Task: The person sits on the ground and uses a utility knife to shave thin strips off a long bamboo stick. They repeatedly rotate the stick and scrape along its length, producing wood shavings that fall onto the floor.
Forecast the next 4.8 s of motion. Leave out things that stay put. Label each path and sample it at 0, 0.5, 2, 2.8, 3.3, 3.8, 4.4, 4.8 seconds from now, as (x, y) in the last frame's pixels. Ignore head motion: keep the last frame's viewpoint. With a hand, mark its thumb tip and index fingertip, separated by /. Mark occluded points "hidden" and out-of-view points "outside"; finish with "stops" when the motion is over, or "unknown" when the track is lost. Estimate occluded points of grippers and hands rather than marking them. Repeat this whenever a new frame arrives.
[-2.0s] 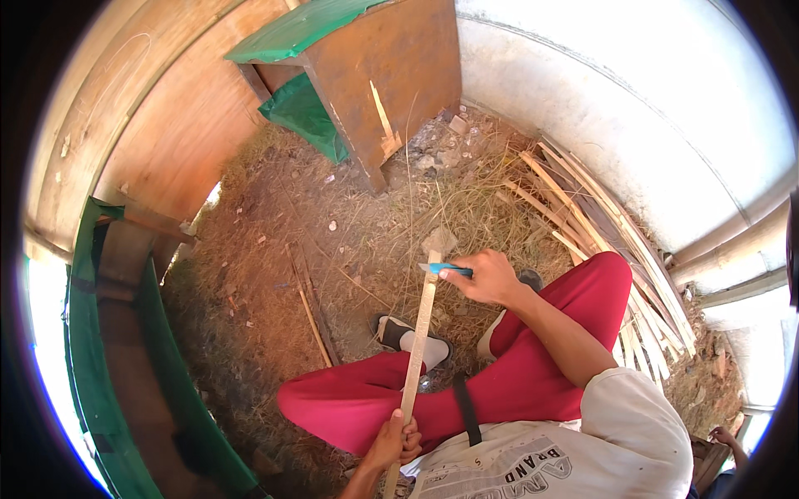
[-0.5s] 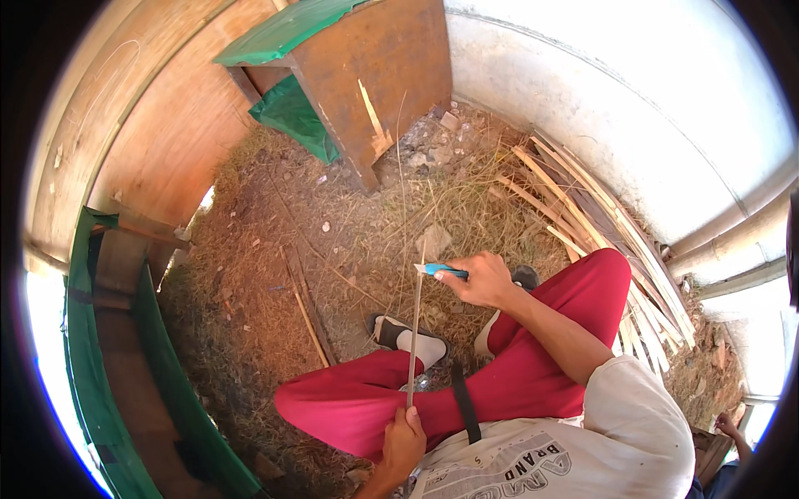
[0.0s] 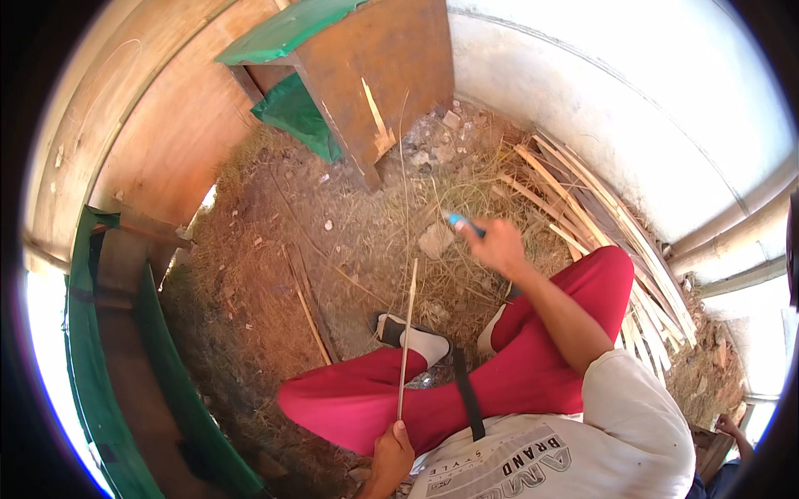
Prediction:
long flat bamboo stick: (403, 372) (413, 363) (427, 351) (425, 343) (416, 350) (403, 354) (417, 356) (397, 368)
blue utility knife: (464, 225) (449, 271) (487, 234) (467, 246) (460, 259) (458, 247) (450, 265) (470, 224)
left hand: (402, 423)/(404, 433) (413, 406)/(408, 413) (426, 390)/(410, 371) (430, 328)/(438, 340) (421, 342)/(420, 350) (405, 355)/(407, 364) (413, 344)/(422, 367) (395, 372)/(406, 396)
right hand: (462, 225)/(471, 229) (445, 278)/(447, 270) (464, 233)/(466, 241) (466, 248)/(472, 246) (455, 264)/(465, 254) (453, 248)/(460, 253) (445, 271)/(453, 265) (466, 232)/(478, 237)

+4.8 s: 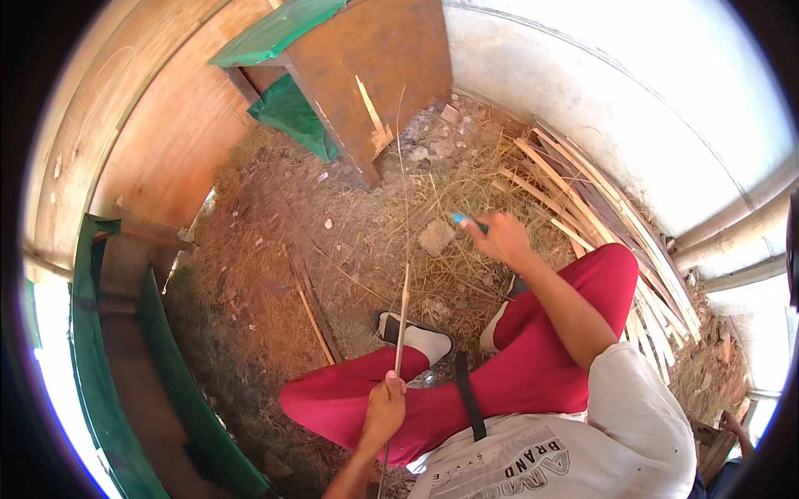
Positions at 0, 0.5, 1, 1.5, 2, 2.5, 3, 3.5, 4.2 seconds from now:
long flat bamboo stick: (397, 369) (405, 360) (409, 363) (405, 359) (424, 354) (406, 352) (412, 346) (412, 349) (399, 358)
blue utility knife: (468, 222) (440, 269) (442, 276) (447, 271) (457, 260) (456, 265) (456, 265) (452, 267) (456, 257)
left hand: (394, 373)/(407, 397) (400, 354)/(408, 373) (406, 362)/(412, 381) (401, 360)/(408, 378) (424, 355)/(427, 369) (408, 357)/(407, 365) (417, 351)/(414, 358) (416, 354)/(414, 365) (403, 366)/(400, 372)
right hand: (464, 230)/(476, 235) (435, 276)/(444, 270) (443, 275)/(455, 266) (444, 276)/(449, 270) (455, 260)/(465, 251) (449, 270)/(453, 267) (451, 274)/(458, 267) (449, 275)/(459, 263) (450, 260)/(455, 260)

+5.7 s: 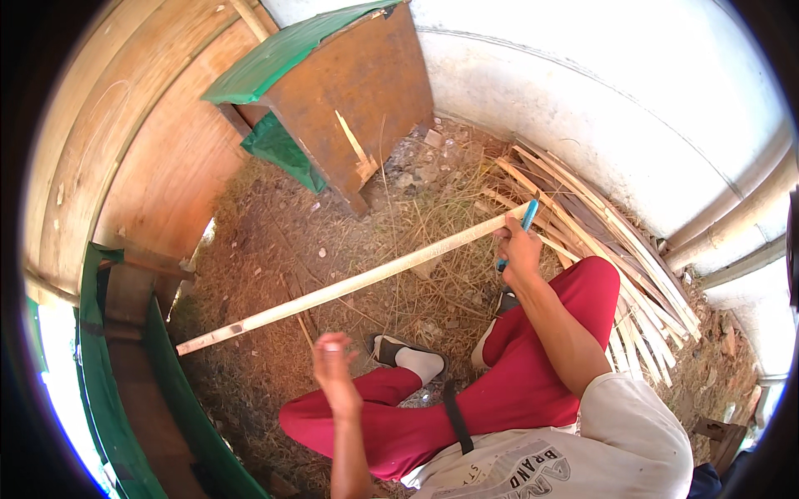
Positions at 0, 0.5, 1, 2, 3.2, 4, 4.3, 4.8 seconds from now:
long flat bamboo stick: (356, 282) (328, 328) (287, 302) (284, 251) (304, 219) (309, 223) stops
blue utility knife: (522, 227) (509, 255) (499, 418) stops
machete with long dark blade: hidden hidden hidden hidden hidden (662, 243) (576, 203) (431, 238)
left hand: (334, 347)/(337, 337) (208, 378)/(227, 384) (186, 308)/(211, 322) (245, 221)/(271, 247) (283, 181)/(301, 214) (283, 186)/(304, 219) (287, 185)/(308, 220) (281, 192)/(304, 221)
right hand: (508, 214)/(503, 226) (490, 274)/(491, 273) (537, 393)/(542, 372) (576, 395)/(580, 391) (595, 380)/(597, 377) (674, 303)/(667, 308) (617, 267)/(605, 284) (463, 264)/(459, 278)

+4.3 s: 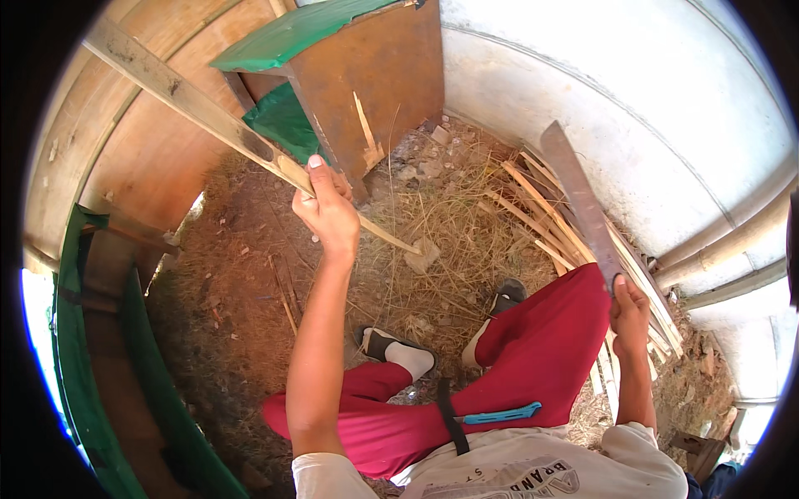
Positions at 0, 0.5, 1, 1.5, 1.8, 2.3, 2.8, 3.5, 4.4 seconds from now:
long flat bamboo stick: (327, 197) (323, 203) (332, 197) (338, 197) (343, 195) (329, 212) (333, 210) (334, 209) (328, 218)
machete with long dark blade: (587, 212) (442, 231) (413, 227) (400, 233) (409, 233) (390, 234) (392, 239) (396, 243) (386, 244)
left hand: (311, 155)/(327, 196) (302, 161)/(321, 196) (301, 154)/(327, 186) (295, 153)/(317, 185) (298, 151)/(322, 183) (274, 171)/(296, 201) (282, 168)/(305, 197) (286, 166)/(305, 200) (283, 176)/(302, 209)
right hand: (620, 275)/(607, 290) (471, 260)/(466, 274) (435, 261)/(441, 266) (427, 269)/(430, 270) (430, 267)/(435, 269) (417, 267)/(424, 270) (411, 267)/(418, 272) (424, 270)/(431, 277) (407, 273)/(416, 278)

